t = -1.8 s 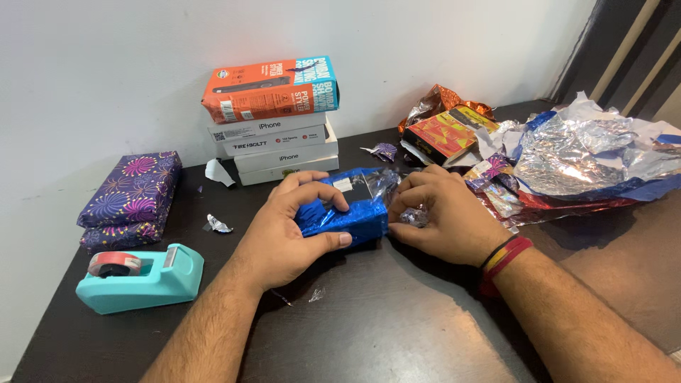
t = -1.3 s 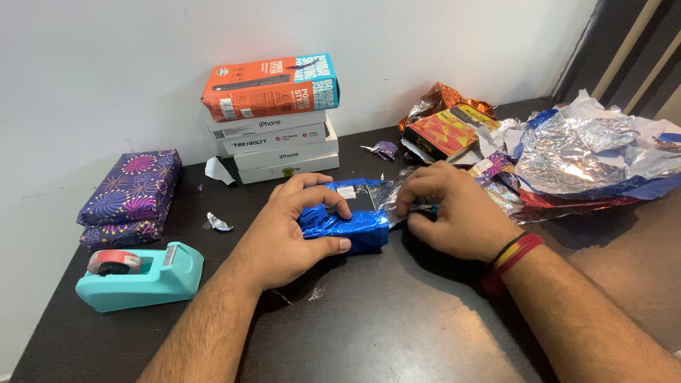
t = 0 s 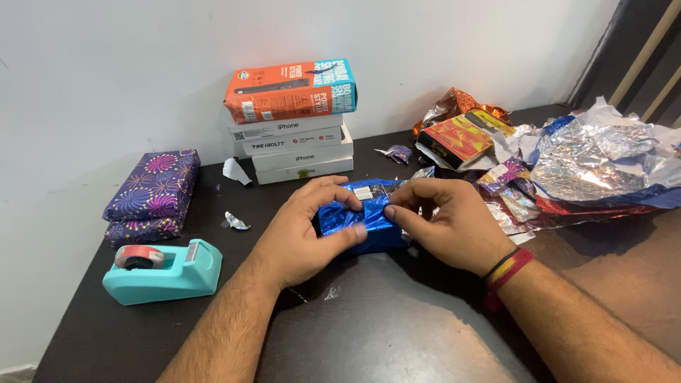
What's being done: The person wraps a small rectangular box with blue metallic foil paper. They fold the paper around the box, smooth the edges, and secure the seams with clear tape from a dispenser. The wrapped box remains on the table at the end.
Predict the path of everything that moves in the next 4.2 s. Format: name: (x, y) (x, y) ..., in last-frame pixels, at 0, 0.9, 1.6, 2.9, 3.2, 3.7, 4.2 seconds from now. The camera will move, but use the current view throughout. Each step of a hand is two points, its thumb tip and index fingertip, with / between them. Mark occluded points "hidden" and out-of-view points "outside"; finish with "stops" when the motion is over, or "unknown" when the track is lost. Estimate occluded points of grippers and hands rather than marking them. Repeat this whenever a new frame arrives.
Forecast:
turquoise tape dispenser: (163, 274) (163, 274) (163, 274) (163, 274) (166, 279) (221, 264) (273, 256)
left hand: (363, 234)/(358, 209) (340, 210)/(357, 215) (346, 206)/(347, 182) (102, 229)/(107, 215) (121, 255)/(134, 236) (230, 280)/(202, 216) (298, 233)/(304, 198)
right hand: (387, 215)/(390, 206) (405, 238)/(393, 194) (381, 211)/(386, 196) (354, 222)/(376, 217) (350, 211)/(372, 210) (386, 211)/(364, 207) (387, 215)/(365, 215)

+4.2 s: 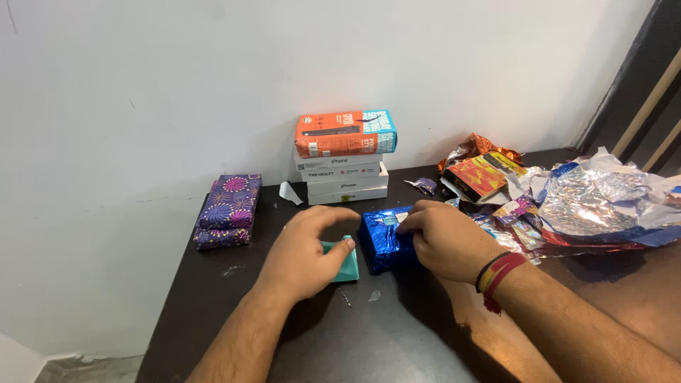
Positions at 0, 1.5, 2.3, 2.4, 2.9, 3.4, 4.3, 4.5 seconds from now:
small box wrapped in blue foil: (396, 237) (381, 239) stops
turquoise tape dispenser: (332, 262) (324, 252) (317, 250) (318, 249) (319, 245) (316, 244) (303, 242) (302, 241)
left hand: (354, 244)/(358, 218) (331, 266)/(323, 233) (323, 224)/(324, 230) (323, 221)/(324, 227) (319, 213)/(323, 221) (319, 213)/(325, 219) (316, 249)/(316, 212) (315, 248)/(321, 211)
right hand: (421, 234)/(402, 234) (344, 200)/(341, 208) (340, 206)/(332, 207) (341, 210)/(334, 209) (337, 217)/(329, 219) (330, 214)/(332, 221) (339, 209)/(340, 216) (338, 210)/(342, 218)

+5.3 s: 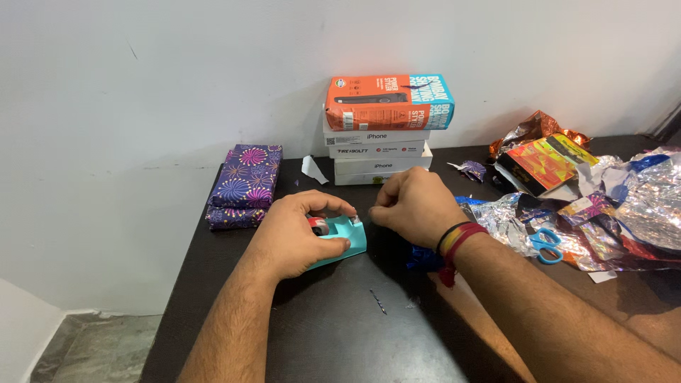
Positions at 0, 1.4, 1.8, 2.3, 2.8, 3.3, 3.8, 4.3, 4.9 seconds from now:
small box wrapped in blue foil: (429, 251) (449, 237) stops
turquoise tape dispenser: (331, 238) (308, 247) stops
piece of clear tape: hidden (460, 205) (444, 213) (436, 219) (428, 226) hidden hidden hidden hidden
left hand: (344, 251)/(353, 219) (436, 235)/(412, 203) (428, 228)/(411, 201) (426, 228)/(412, 200) (425, 228)/(412, 201) (436, 229)/(415, 202) (424, 223)/(414, 204) (445, 233)/(417, 193) (406, 211)/(410, 193)
right hand: (377, 214)/(385, 213) (477, 193)/(470, 207) (455, 209)/(452, 223) (448, 218)/(446, 231) (434, 228)/(448, 233) (437, 234)/(474, 224) (445, 224)/(489, 220) (485, 216)/(491, 224) (504, 211)/(501, 211)

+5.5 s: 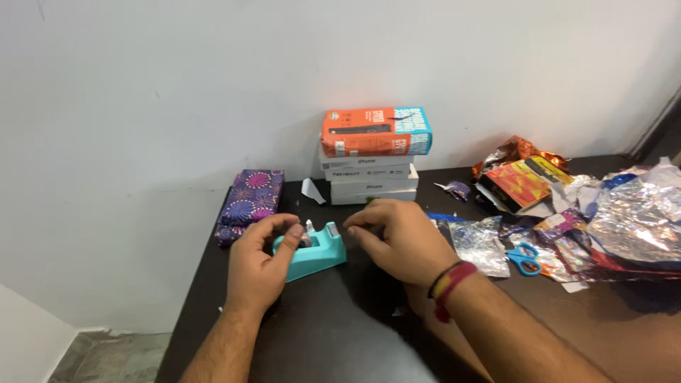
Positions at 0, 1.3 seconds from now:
left hand: (297, 231)/(296, 227) (305, 234)/(300, 242)
right hand: (354, 235)/(349, 227) (337, 231)/(337, 223)

